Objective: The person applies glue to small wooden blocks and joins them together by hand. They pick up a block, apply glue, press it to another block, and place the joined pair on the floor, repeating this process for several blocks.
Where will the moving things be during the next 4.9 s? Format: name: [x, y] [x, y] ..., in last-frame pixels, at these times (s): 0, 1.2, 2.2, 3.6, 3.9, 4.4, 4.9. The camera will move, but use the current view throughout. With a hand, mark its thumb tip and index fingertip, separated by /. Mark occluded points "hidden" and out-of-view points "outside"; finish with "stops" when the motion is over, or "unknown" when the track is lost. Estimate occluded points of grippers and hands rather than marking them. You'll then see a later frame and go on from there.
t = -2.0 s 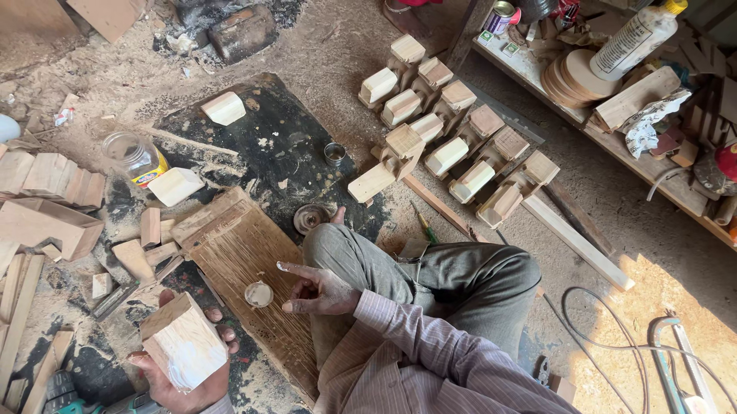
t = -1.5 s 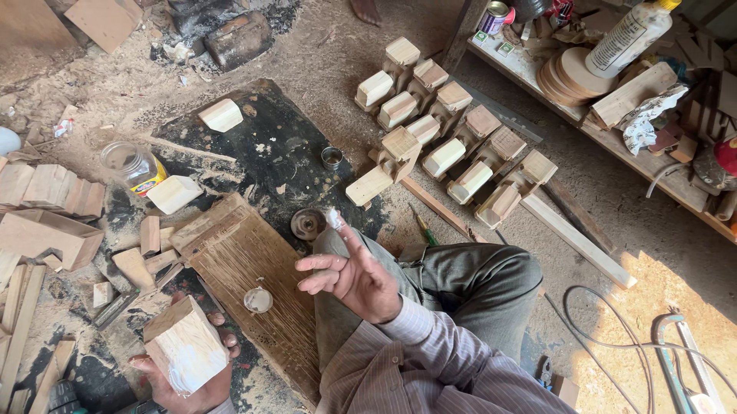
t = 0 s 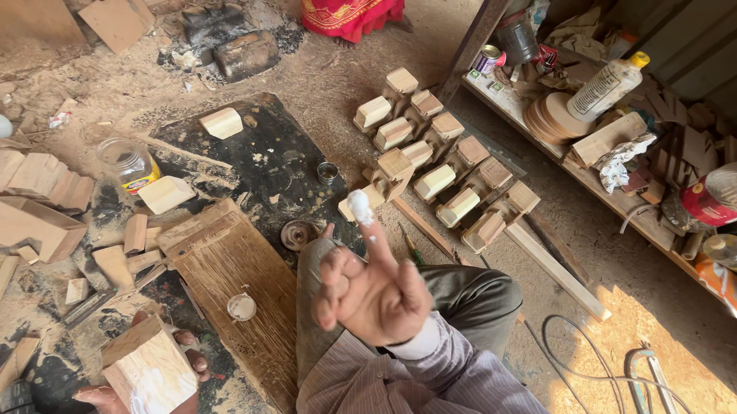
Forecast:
chamfered wooden block: [150, 367] outside outside [217, 350] [231, 344] [239, 339] [247, 333]
left hand: [65, 400]/[135, 329] outside/[103, 391] outside/[119, 383] [164, 363]/[204, 313] [182, 358]/[216, 311] [192, 350]/[224, 302] [205, 350]/[234, 300]
right hand: [410, 262]/[359, 203] [271, 323]/[260, 301] [264, 318]/[256, 291] [263, 365]/[224, 346] [280, 355]/[241, 348] [283, 342]/[254, 334] [288, 350]/[260, 320]

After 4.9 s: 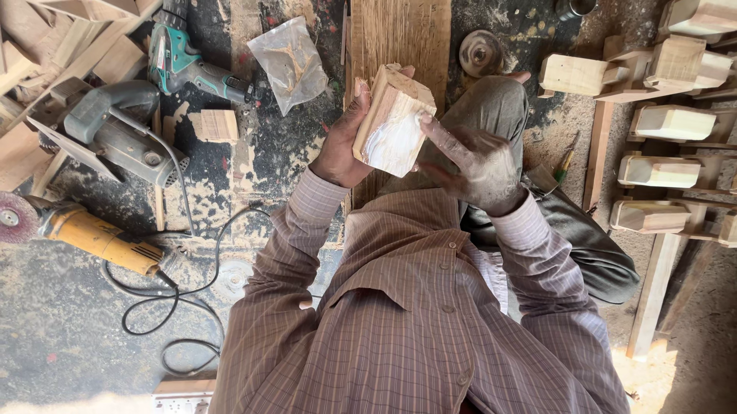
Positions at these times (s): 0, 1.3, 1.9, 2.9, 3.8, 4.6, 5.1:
chamfered wooden block: [394, 121] [410, 130] [417, 130] [572, 66] [556, 93] [556, 85] [558, 94]
wooden toy truck frame: [651, 69] [651, 69] [651, 69] [651, 69] hidden [680, 66] [674, 60]
left hand: [356, 106]/[401, 76] [385, 99]/[423, 88] [397, 96]/[431, 96] [556, 77]/[569, 33] [541, 97]/[548, 72] [520, 115]/[541, 65] [528, 119]/[542, 79]
right hand: [412, 167]/[421, 121] [445, 133]/[421, 119] [455, 131]/[432, 116] [531, 194]/[584, 191] [530, 192]/[577, 191] [557, 116]/[607, 64] [570, 108]/[585, 60]

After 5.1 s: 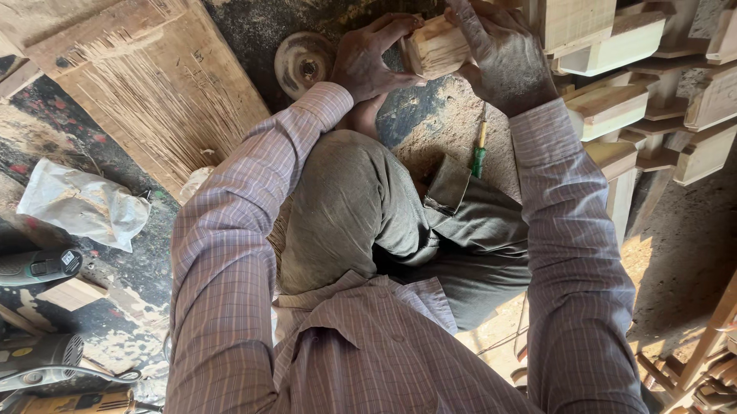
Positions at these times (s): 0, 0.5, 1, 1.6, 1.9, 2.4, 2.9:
chamfered wooden block: [440, 47] [442, 49] [442, 48] [448, 47] [453, 46] [436, 55] [430, 60]
wooden toy truck frame: [558, 25] [553, 21] [551, 2] outside outside outside hidden
left hand: [420, 82]/[415, 25] [423, 86]/[416, 27] [426, 92]/[416, 25] [424, 97]/[420, 35] [423, 101]/[420, 40] [416, 100]/[412, 41] [414, 92]/[406, 31]
right hand: [460, 64]/[451, 4] [458, 71]/[457, 6] [460, 80]/outside [489, 39]/[466, 0] [495, 44]/[467, 8] [485, 42]/[465, 10] [484, 57]/[469, 31]

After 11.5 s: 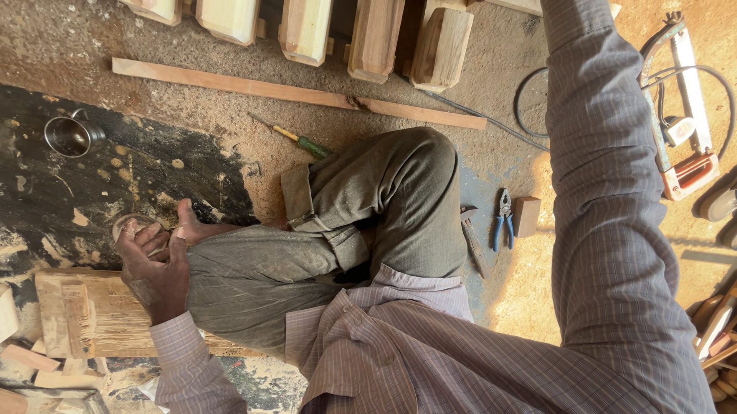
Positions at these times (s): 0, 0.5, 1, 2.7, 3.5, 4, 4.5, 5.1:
wooden toy truck frame: hidden hidden hidden outside [46, 409] outside outside [102, 242]
left hand: [177, 237]/[132, 222] [180, 237]/[135, 221] [180, 226]/[136, 212] outside [84, 389]/[70, 403] outside [57, 389]/[86, 341] [46, 239]/[113, 198]

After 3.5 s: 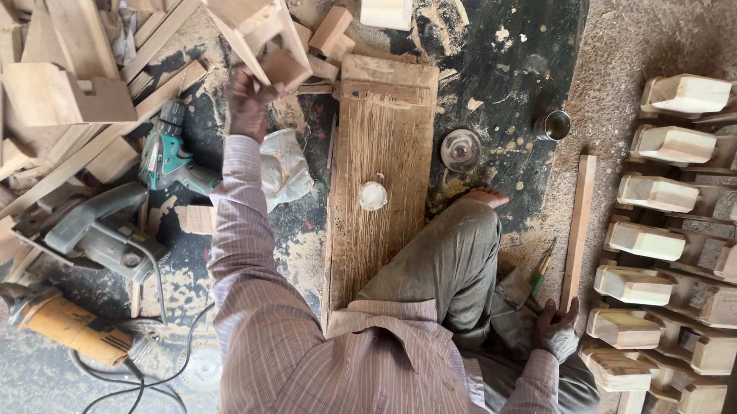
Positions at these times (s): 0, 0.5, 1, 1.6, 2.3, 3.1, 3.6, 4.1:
wooden toy truck frame: [260, 40] [282, 63] [569, 200] [632, 266] [607, 240] stops
left hand: [279, 80]/[265, 65] [293, 131]/[296, 113] [509, 212]/[499, 204] [615, 215]/[582, 217] [517, 200]/[513, 177] [542, 148]/[554, 102] [707, 74]/[722, 14] unknown
right hand: [549, 297]/[579, 293] [554, 294]/[591, 293] [485, 254]/[576, 270] [570, 264]/[674, 306] [584, 245]/[675, 262] [562, 324]/[634, 352] [540, 322]/[599, 343] [540, 309]/[592, 323]

